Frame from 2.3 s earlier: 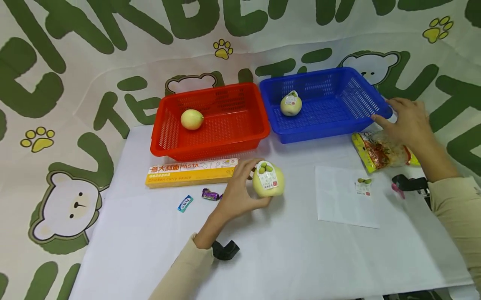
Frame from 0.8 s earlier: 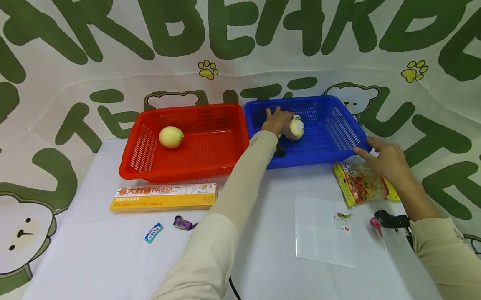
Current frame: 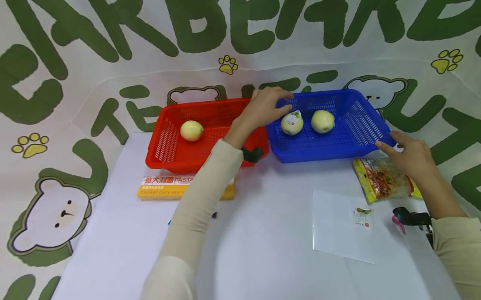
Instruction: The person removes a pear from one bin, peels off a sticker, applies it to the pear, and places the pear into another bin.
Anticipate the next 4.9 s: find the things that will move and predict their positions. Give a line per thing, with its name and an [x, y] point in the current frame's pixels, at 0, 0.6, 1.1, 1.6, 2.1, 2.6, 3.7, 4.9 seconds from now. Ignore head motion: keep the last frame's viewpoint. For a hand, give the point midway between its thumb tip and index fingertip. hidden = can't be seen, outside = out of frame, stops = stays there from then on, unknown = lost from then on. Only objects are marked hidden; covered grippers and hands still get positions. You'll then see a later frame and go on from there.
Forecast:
pale yellow pear: [192, 131] [192, 131] [192, 131] [192, 131] [192, 131] [192, 131] [202, 120] [253, 219]
left hand: [289, 101] [160, 142] [144, 157] stops
right hand: [387, 135] [390, 136] [389, 135] [295, 119] [214, 117] [190, 125] [198, 121] [251, 217]

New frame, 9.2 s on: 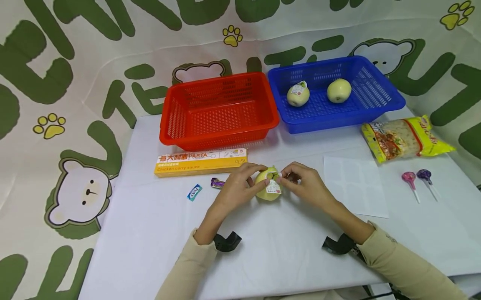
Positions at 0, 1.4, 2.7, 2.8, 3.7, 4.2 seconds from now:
pale yellow pear: [268, 185] [267, 184] [268, 196] [268, 196] [271, 179] [271, 178]
left hand: [264, 176] [263, 169] [252, 166] [254, 169] [263, 170] [268, 170]
right hand: [275, 182] [266, 172] [269, 171] [269, 175] [274, 175] [272, 171]

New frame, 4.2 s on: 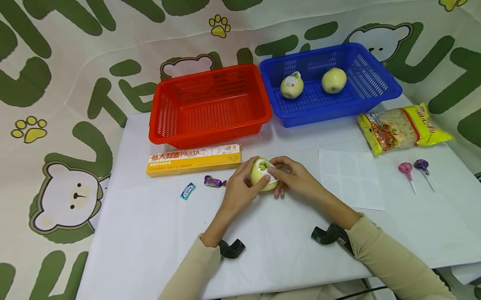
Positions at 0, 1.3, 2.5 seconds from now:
pale yellow pear: [264, 175] [263, 179] [313, 75]
white and green fruit sticker: [265, 170] [265, 175] [316, 70]
left hand: [260, 167] [259, 181] [313, 68]
right hand: [265, 168] [304, 154] [389, 88]

